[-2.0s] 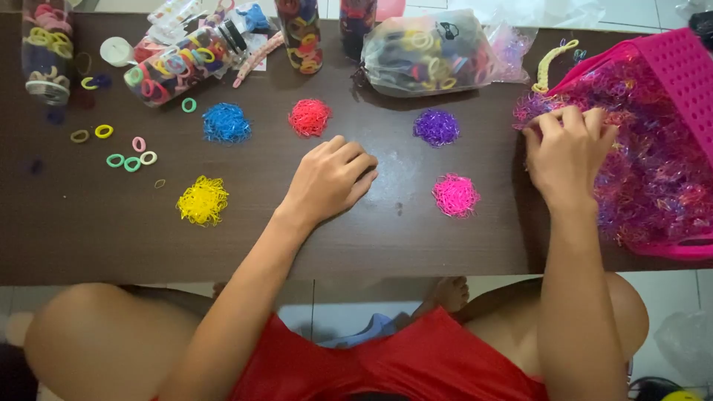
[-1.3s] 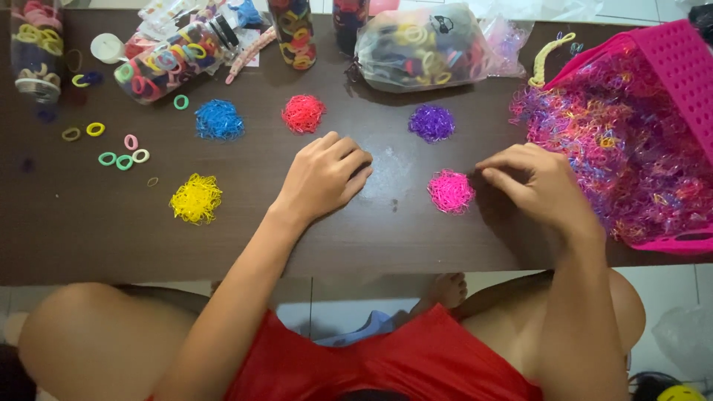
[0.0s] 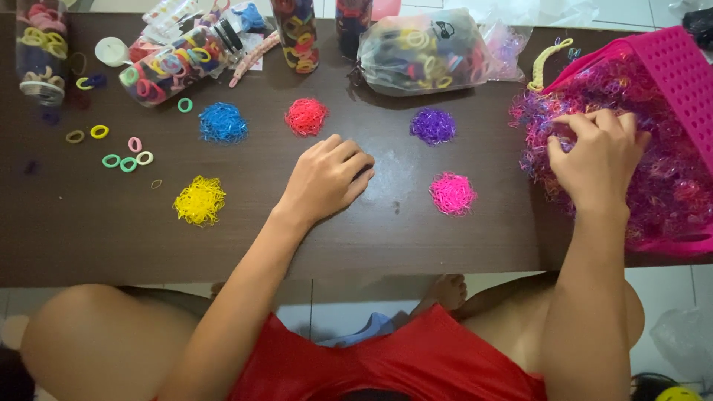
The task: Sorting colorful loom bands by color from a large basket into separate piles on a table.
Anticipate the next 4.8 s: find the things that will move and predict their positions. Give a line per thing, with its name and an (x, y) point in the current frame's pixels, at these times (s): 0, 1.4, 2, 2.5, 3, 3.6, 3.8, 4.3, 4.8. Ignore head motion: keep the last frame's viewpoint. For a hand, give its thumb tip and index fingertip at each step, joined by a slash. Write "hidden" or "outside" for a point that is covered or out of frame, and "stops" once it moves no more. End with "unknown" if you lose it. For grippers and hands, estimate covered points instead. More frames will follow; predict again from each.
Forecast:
yellow loom band: hidden (544, 125) (420, 195) (217, 186) hidden hidden hidden hidden hidden
blue loom band: hidden hidden hidden hidden hidden hidden hidden (538, 175) (510, 154)
left hand: (373, 167)/(368, 165) (372, 167)/(368, 165) (416, 201)/(413, 196) (202, 188)/(198, 197) (282, 184)/(266, 192) (371, 186)/(356, 189) (371, 185)/(355, 189) (371, 184)/(355, 189) (381, 188)/(375, 176)
right hand: (556, 135)/(558, 122) (550, 126)/(548, 125) (420, 198)/(425, 182) (491, 152)/(491, 145) (553, 150)/(550, 147) (541, 172)/(532, 168) (539, 179)/(537, 174) (555, 171)/(551, 168) (520, 153)/(518, 151)

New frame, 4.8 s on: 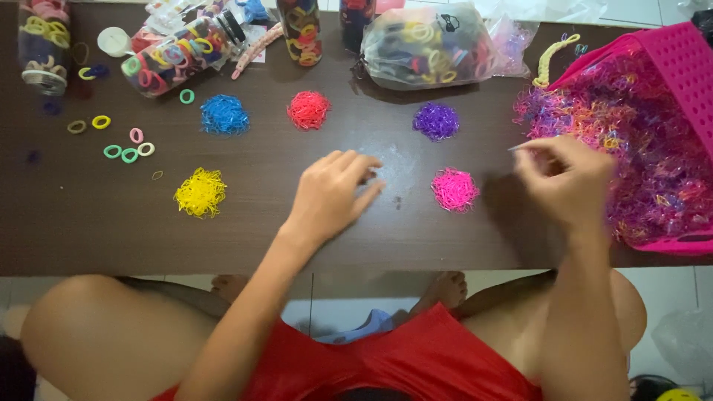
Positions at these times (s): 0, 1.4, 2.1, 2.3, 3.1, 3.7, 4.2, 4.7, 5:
red loom band: hidden hidden hidden hidden (516, 127) (401, 177) (304, 102) hidden hidden
left hand: (382, 182)/(377, 170) (291, 123)/(289, 111) (359, 157)/(359, 155) (359, 157)/(360, 156) (361, 158)/(361, 158) (395, 175)/(395, 163) (303, 108)/(301, 103) (338, 128)/(340, 115) (369, 154)/(376, 153)
right hand: (523, 148)/(521, 147) (581, 136)/(571, 112) (524, 119)/(534, 119) (526, 122)/(534, 122) (518, 128)/(533, 127) (412, 172)/(410, 169) (448, 143)/(454, 130) (557, 124)/(550, 119) (522, 133)/(531, 127)

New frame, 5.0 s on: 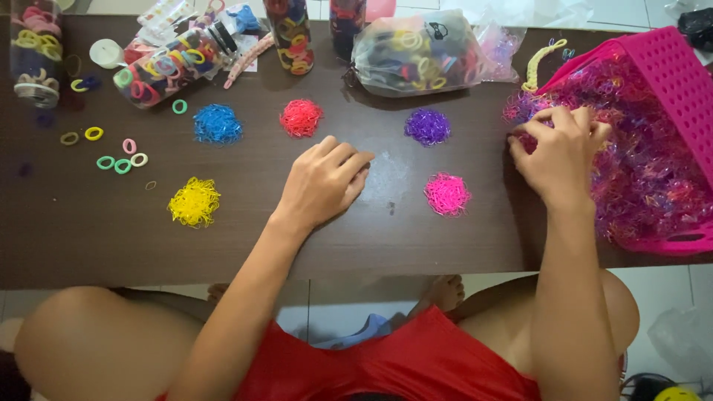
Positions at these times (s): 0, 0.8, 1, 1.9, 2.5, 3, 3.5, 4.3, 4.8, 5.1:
right hand: (512, 137)/(520, 131) (526, 124)/(525, 125) (514, 117)/(514, 116) (534, 135)/(533, 136) (523, 131)/(534, 124) (542, 124)/(539, 113) (520, 126)/(523, 125) (533, 134)/(525, 128) (515, 129)/(525, 130) (527, 117)/(526, 120)

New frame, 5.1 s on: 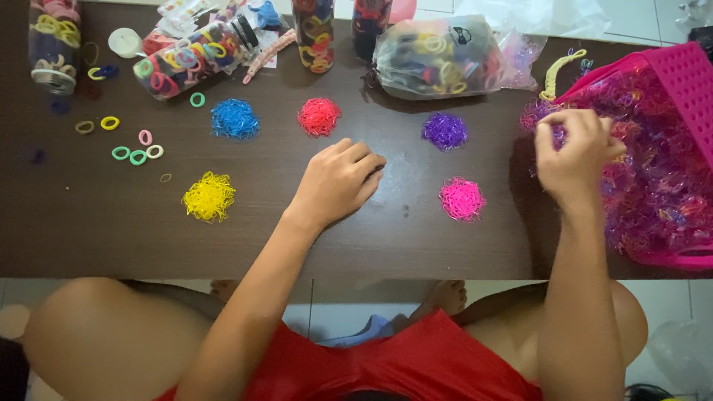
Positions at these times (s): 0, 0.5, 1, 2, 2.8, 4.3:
purple loom band: hidden hidden (533, 132) (510, 140) (474, 135) hidden
right hand: (546, 124)/(544, 128) (563, 116)/(564, 115) (539, 134)/(537, 129) (520, 144)/(512, 136) (481, 142)/(483, 131) (530, 144)/(542, 135)

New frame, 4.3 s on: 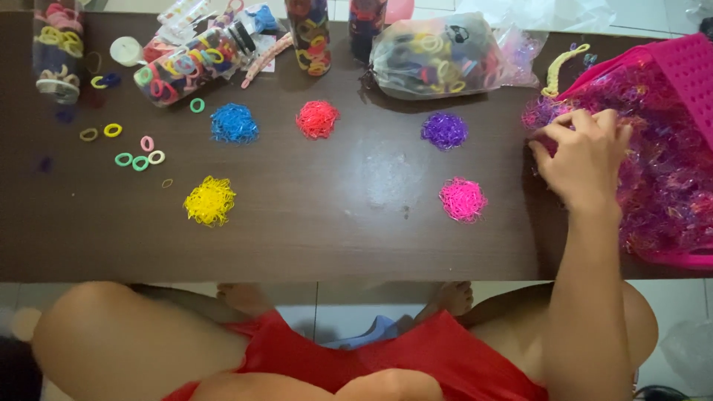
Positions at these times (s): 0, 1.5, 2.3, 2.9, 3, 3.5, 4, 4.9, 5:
yellow loom band: hidden hidden hidden hidden (549, 157) (534, 152) (442, 199) (216, 188) (225, 185)
right hand: (530, 143)/(543, 134) (576, 143)/(568, 138) (553, 185)/(555, 183) (559, 166)/(563, 164) (560, 160)/(562, 159) (547, 153)/(543, 154) (449, 197)/(442, 197) (513, 151)/(523, 140) (519, 149)/(527, 144)

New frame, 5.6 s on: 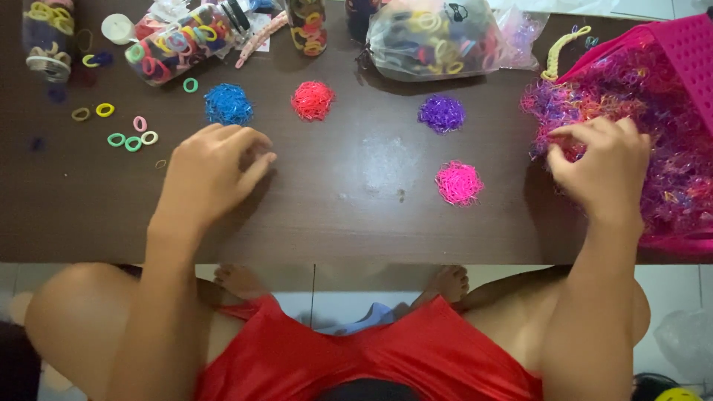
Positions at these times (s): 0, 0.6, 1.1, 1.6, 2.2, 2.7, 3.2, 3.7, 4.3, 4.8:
blue loom band: hidden hidden hidden (547, 125) (406, 204) (316, 155) (223, 104) hidden hidden hidden
left hand: (269, 159)/(261, 155) (329, 163)/(329, 155) (338, 162)/(337, 154) (337, 163)/(336, 156) (408, 209)/(400, 204) (325, 150)/(320, 157) (226, 107)/(212, 113) (342, 147)/(334, 147) stops
right hand: (560, 145)/(556, 136) (556, 144)/(557, 140) (550, 144)/(555, 137) (553, 127)/(554, 129) (410, 196)/(410, 204) (419, 181)/(421, 181) (509, 135)/(507, 127) (544, 121)/(548, 111) (533, 111)/(538, 106) (578, 122)/(571, 109)

